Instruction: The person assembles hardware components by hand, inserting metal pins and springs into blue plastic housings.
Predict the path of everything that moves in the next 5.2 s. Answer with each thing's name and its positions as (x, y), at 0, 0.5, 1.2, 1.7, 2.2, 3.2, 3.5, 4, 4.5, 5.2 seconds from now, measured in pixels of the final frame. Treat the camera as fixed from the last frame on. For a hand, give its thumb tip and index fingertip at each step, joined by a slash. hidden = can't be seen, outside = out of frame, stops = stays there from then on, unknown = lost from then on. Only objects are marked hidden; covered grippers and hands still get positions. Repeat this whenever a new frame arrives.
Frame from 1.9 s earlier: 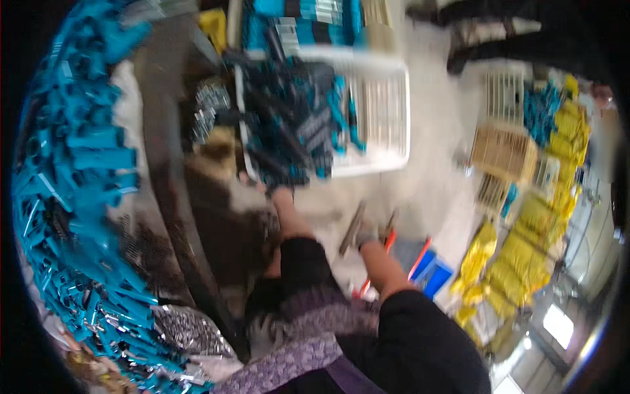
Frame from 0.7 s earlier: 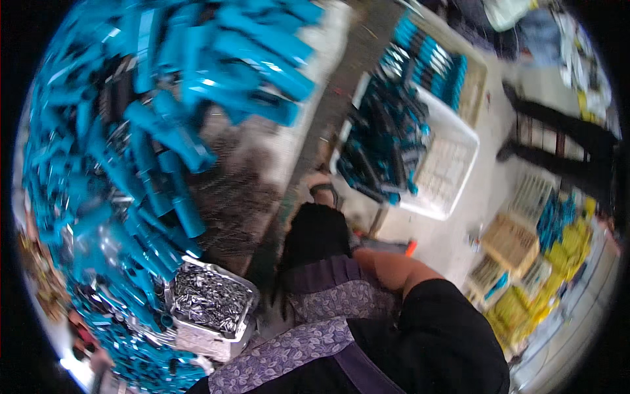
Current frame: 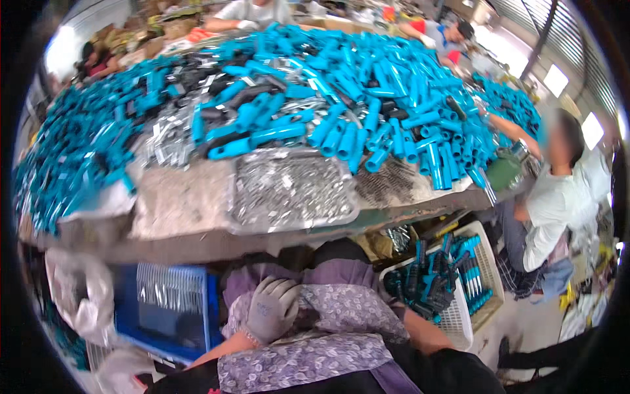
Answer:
left hand: (295, 299)/(297, 285) (252, 322)/(240, 304) (241, 343)/(235, 332) (224, 286)/(222, 280) (203, 280)/(203, 273) (262, 284)/(263, 276) (279, 296)/(283, 283) (280, 298)/(281, 284) (290, 281)/(298, 269) (215, 195)/(215, 179)
right hand: (378, 286)/(373, 283) (383, 315)/(381, 291) (409, 280)/(406, 271) (382, 252)/(375, 258) (375, 257)/(366, 262) (336, 283)/(335, 276) (339, 289)/(337, 274) (378, 246)/(378, 233) (357, 116)/(361, 116) (311, 98)/(306, 88)

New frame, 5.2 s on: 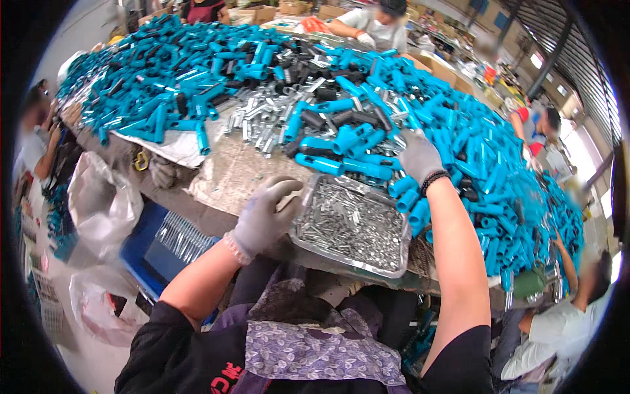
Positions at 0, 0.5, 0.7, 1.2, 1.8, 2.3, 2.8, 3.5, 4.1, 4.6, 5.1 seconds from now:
silver metal sleeve: hidden hidden hidden (304, 308) (299, 318) (296, 325) (310, 316) (280, 315) hidden hidden hidden
left hand: (292, 199)/(297, 184) (284, 145)/(281, 138) (271, 147)/(270, 136) (300, 308)/(306, 299) (320, 322)/(330, 309) (281, 332)/(285, 318) (297, 322)/(295, 311) (268, 320)/(276, 297) (219, 261)/(217, 257) (225, 222)/(235, 225) (185, 260)/(187, 252)
right hand: (408, 147)/(407, 135) (427, 164)/(425, 147) (408, 232)/(411, 203) (344, 332)/(345, 316) (327, 322)/(342, 326) (389, 218)/(394, 209) (400, 213)/(398, 203) (295, 315)/(300, 286) (335, 295)/(336, 280) (318, 297)/(322, 284) (335, 309)/(338, 294)

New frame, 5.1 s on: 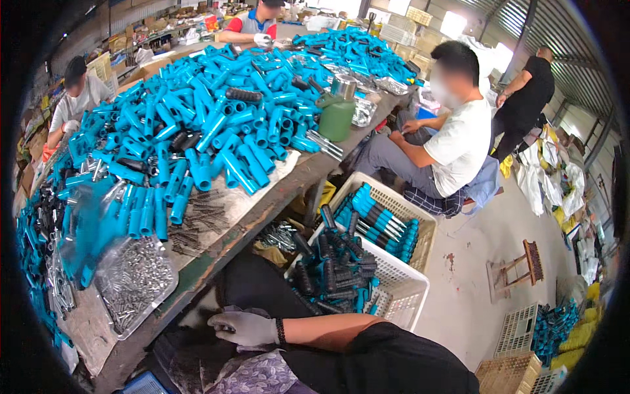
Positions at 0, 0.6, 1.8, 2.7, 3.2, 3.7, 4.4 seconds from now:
left hand: outside (216, 354)/(203, 339) (208, 364)/(205, 354) (213, 365)/(209, 355) (208, 361)/(205, 352) stops
right hand: (218, 336)/(211, 324) (229, 356)/(215, 340) (224, 333)/(226, 332) stops

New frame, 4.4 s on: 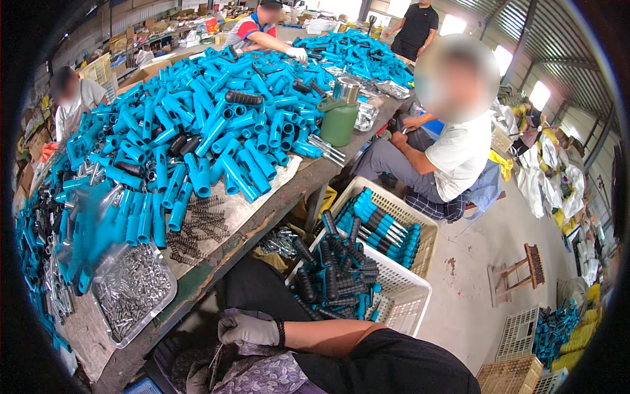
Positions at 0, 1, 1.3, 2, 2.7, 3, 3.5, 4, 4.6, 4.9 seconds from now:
silver metal sleeve: hidden hidden hidden hidden (222, 356) (226, 357) (226, 359) (184, 371) (204, 380) (205, 374)
thin metal rod: (216, 357) (215, 356) (215, 356) (216, 355) (233, 346) (236, 345) (233, 344) (218, 333) (215, 349) (210, 348)
right hand: (223, 342)/(224, 341) (222, 342)/(223, 341) (223, 342)/(224, 342) (224, 341)/(224, 341) (238, 334)/(238, 335) (239, 333)/(239, 333) (235, 331)/(237, 331) (232, 321)/(231, 319) (213, 357)/(212, 351) (210, 357)/(210, 353)

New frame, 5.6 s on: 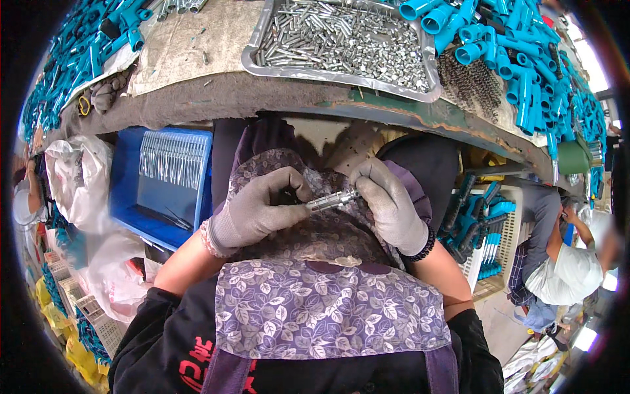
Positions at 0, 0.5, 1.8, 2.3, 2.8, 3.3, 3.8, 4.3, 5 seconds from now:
silver metal sleeve: (329, 201) (331, 196) (313, 187) (288, 176) (304, 203) hidden hidden hidden hidden
blue plastic housing: (472, 51) (472, 51) (418, 122) (379, 152) (356, 181) (331, 193) (333, 199) (342, 206) (335, 209)
left hand: (308, 214)/(304, 201) (312, 208)/(305, 196) (292, 197)/(296, 193) (262, 187)/(266, 178) (284, 209)/(284, 206) (292, 207)/(290, 201) (294, 210)/(293, 205) (303, 219)/(308, 215) (305, 219)/(306, 213)
right hand: (359, 182)/(352, 186) (357, 181)/(352, 181) (443, 125)/(438, 113) (401, 144)/(396, 135) (373, 176)/(370, 166) (349, 186)/(343, 176) (344, 195)/(339, 187) (354, 196)/(350, 190) (358, 186)/(351, 190)

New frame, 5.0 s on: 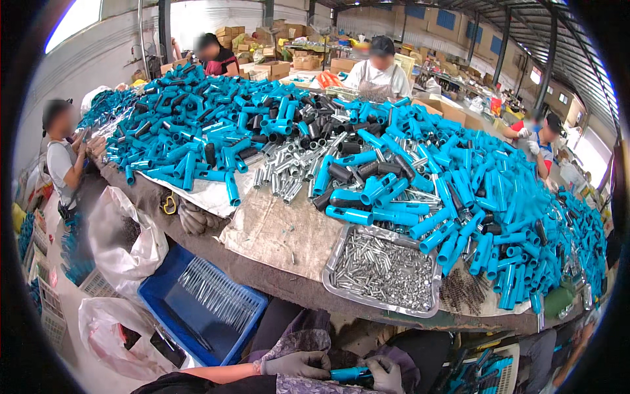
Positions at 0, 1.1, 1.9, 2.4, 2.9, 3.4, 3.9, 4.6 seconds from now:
right hand: (370, 360)/(363, 362) (364, 372)/(365, 365) (363, 375)/(364, 369) (360, 373)/(360, 367) (359, 372)/(359, 366) stops

